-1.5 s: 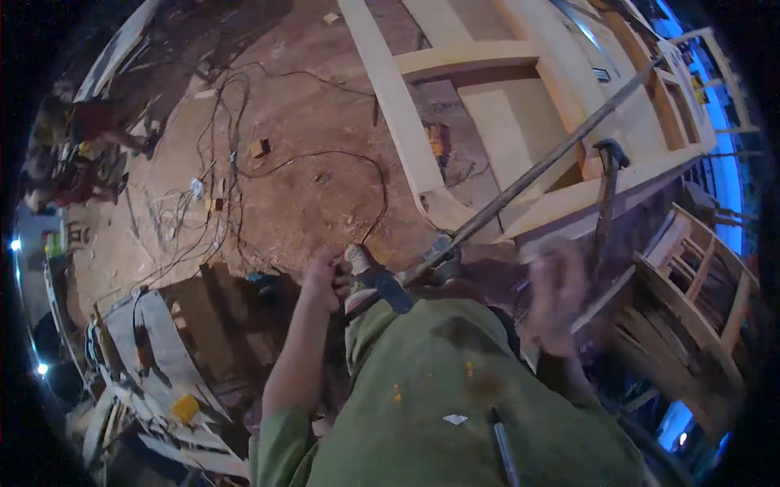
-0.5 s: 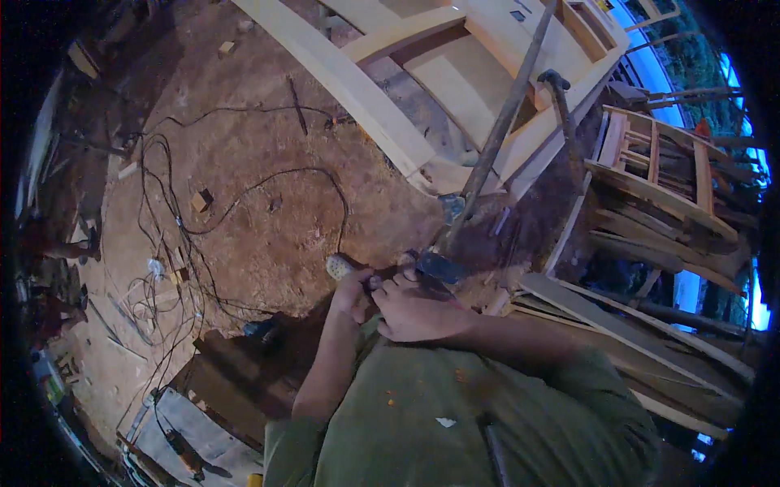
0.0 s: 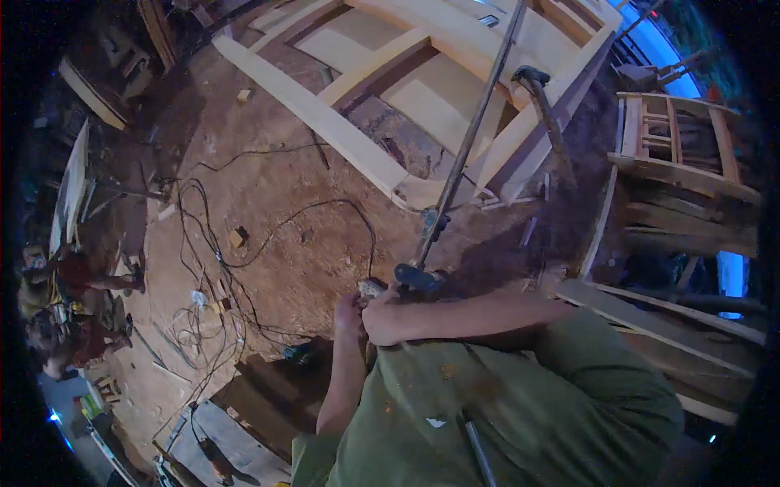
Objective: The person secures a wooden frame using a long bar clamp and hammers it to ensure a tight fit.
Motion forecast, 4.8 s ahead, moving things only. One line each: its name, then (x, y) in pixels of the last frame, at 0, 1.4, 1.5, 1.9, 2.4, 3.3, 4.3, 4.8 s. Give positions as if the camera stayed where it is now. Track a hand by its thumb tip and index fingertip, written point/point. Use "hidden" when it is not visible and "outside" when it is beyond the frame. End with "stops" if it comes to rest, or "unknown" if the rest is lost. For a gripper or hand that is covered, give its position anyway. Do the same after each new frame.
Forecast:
long metal bar clamp: (468, 144) (456, 141) (457, 140) (466, 129) (480, 115) (477, 120) (466, 114) (481, 108)
left hand: (351, 290)/(355, 295) (333, 294)/(342, 303) (329, 294)/(340, 303) (333, 293)/(342, 304) (317, 281)/(331, 292) (306, 280)/(323, 295) (331, 290)/(336, 294) (332, 283)/(340, 291)
right hand: (391, 333)/(391, 331) (387, 338)/(386, 323) (388, 336)/(387, 320) (389, 329)/(389, 312) (377, 330)/(370, 309) (371, 334)/(377, 311) (396, 317)/(394, 312) (384, 320)/(379, 315)

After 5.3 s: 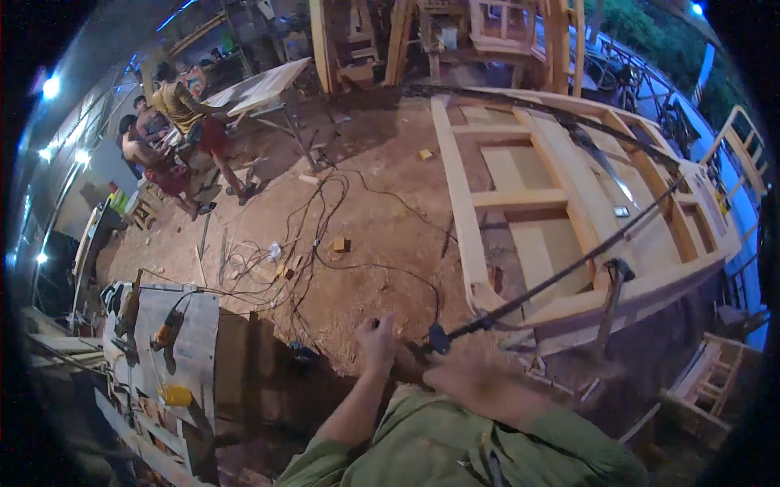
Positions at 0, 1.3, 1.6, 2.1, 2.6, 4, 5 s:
claw hammer with wooden handle: (611, 302) (643, 312) (632, 281) (539, 369) (541, 364) (534, 353) (564, 355)
long metal bar clamp: (568, 270) (547, 280) (547, 282) (548, 290) (540, 290) stops
left hand: (388, 316)/(387, 331) (360, 337)/(366, 344) (363, 339)/(369, 348) (385, 338)/(379, 348) (364, 337)/(365, 345) (371, 344)/(367, 347) (373, 347)/(376, 348)
right hand: (405, 390)/(399, 379) (633, 324)/(637, 305) (625, 301)/(621, 293) (551, 379)/(541, 363) (542, 384)/(529, 368) (535, 364)/(525, 370) (559, 374)/(543, 369)

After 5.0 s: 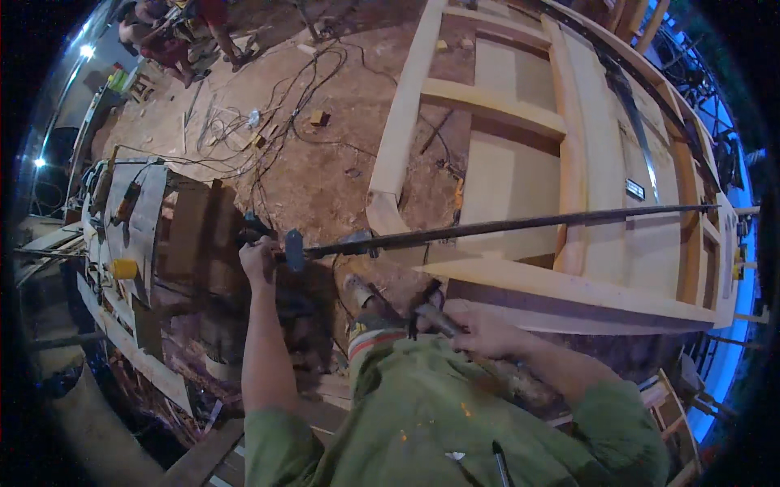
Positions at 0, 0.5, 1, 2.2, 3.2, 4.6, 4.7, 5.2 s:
claw hammer with wooden handle: (458, 332) (504, 317) (564, 307) (565, 312) (528, 267) (376, 397) (356, 402) (346, 331)
long metal bar clamp: (487, 226) (523, 217) (515, 230) (509, 245) (491, 218) (475, 220) (478, 211) (443, 237)
left hand: (266, 240)/(269, 242) (250, 235)/(254, 236) (241, 257)/(246, 262) (238, 265)/(237, 266) (251, 235)/(247, 242) (296, 227)/(293, 253) (298, 241)/(301, 250) (293, 294)/(296, 301)
right hand: (449, 350)/(441, 330) (498, 333)/(498, 310) (550, 302)/(566, 293) (546, 296)/(560, 297) (521, 279)/(544, 261) (401, 355)/(393, 355) (389, 354)/(380, 353) (356, 328)/(353, 320)

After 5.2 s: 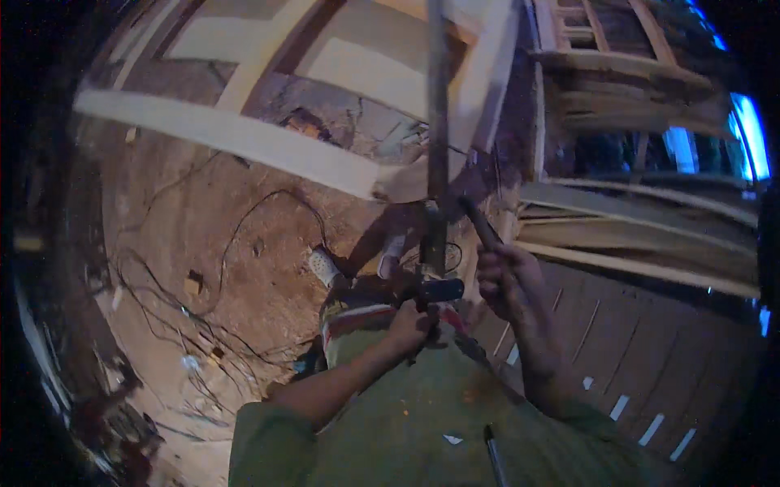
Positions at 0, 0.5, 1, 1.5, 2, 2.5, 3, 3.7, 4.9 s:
claw hammer with wooden handle: (497, 253) (532, 296) (517, 288) (525, 313) (355, 345) (340, 286) (323, 275) hidden (461, 93)
long metal bar clamp: (438, 134) (439, 137) (440, 145) (437, 160) (447, 108) (447, 108) (447, 108) (447, 108) (444, 31)
left hand: (435, 312)/(437, 309) (429, 314)/(432, 310) (431, 310)/(431, 311) (430, 307)/(424, 299) (233, 234)/(234, 245) (462, 164)/(475, 147) (430, 165)/(443, 154) (436, 211)/(444, 182) (410, 316)/(392, 317)
right hand: (495, 243)/(485, 246) (529, 273)/(519, 275) (513, 260)/(509, 263) (528, 295)/(514, 289) (353, 346)/(341, 342) (356, 272)/(340, 272) (314, 271)/(306, 271) (500, 350)/(494, 354) (461, 111)/(453, 82)

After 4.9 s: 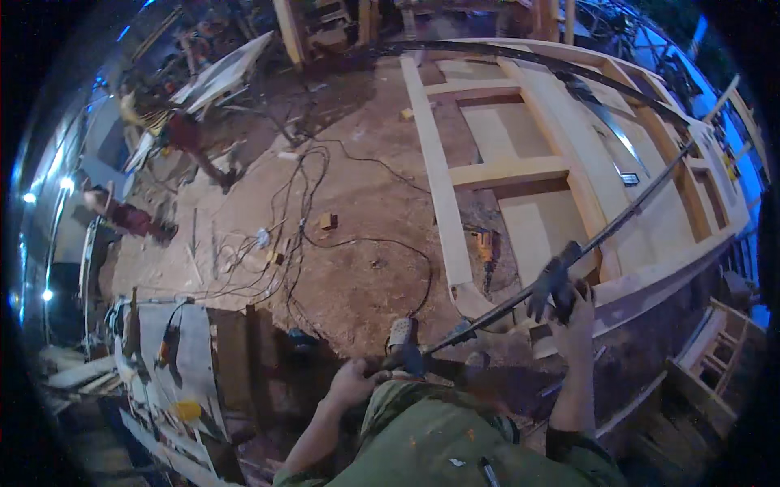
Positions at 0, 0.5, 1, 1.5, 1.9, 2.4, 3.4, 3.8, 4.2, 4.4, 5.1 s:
claw hammer with wooden handle: (561, 298) (525, 284) (536, 283) (531, 286) (528, 284) (520, 280) (538, 274) (531, 272) (522, 278) (526, 272) (518, 279)
long metal bar clamp: (585, 250) (559, 270) (541, 283) (541, 281) (549, 278) (541, 279) (562, 275) (568, 263) (556, 266) (551, 269) (551, 273)
left hand: (386, 376)/(378, 366) (363, 368)/(359, 369) (330, 335)/(339, 344) (344, 326)/(347, 337) (343, 328)/(343, 336) (332, 324)/(334, 331) (356, 336)/(369, 350) (349, 331)/(364, 338) (338, 333)/(347, 339) (342, 333)/(354, 342) (314, 352)/(336, 358)
right hand: (549, 309)/(563, 288) (536, 302)/(533, 274) (544, 299)/(542, 274) (544, 303)/(541, 273) (540, 302)/(541, 272) (534, 301)/(535, 269) (544, 291)/(545, 268) (537, 288)/(538, 275) (528, 294)/(529, 272) (533, 289)/(534, 268) (525, 293)/(527, 271)

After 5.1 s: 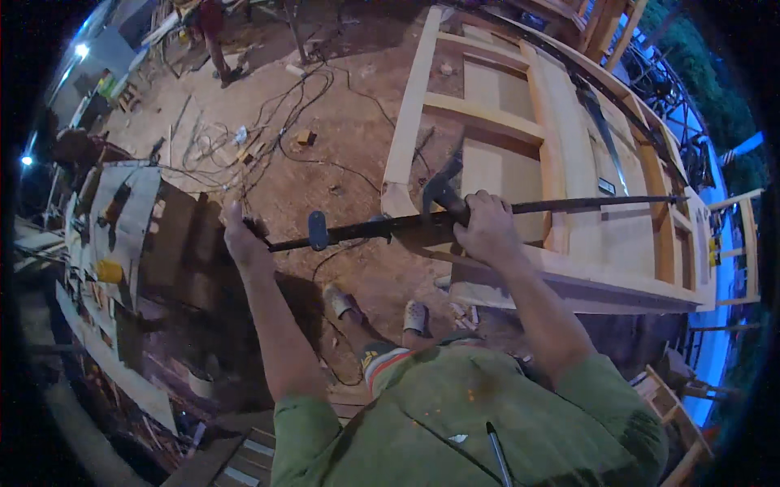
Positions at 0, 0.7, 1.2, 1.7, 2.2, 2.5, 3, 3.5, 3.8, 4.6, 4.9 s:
claw hammer with wooden handle: (458, 208) (446, 203) (453, 302) (391, 404) (390, 394) (426, 307) (436, 312) (560, 269) (564, 279) (556, 274) (548, 253)
long metal bar clamp: (494, 211) (513, 208) (495, 212) (494, 210) (497, 212) (509, 211) (528, 207) (521, 211) stops
left hand: (233, 204)/(251, 218) (227, 245)/(241, 249) (237, 243)/(254, 245) (234, 243)/(251, 239) (239, 238)/(255, 234) (236, 241)/(253, 235) (236, 245)/(253, 239) (332, 169)/(330, 175) (377, 150)/(369, 166) (367, 158)/(363, 172) (381, 176)/(366, 190)
right hand: (460, 225)/(470, 205) (448, 229)/(458, 201) (452, 314)/(443, 295) (410, 405)/(394, 391) (408, 391)/(397, 377) (424, 344)/(421, 334) (439, 330)/(438, 321) (548, 275)/(561, 269) (551, 280)/(566, 266) (546, 273)/(561, 264) (540, 261)/(553, 252)

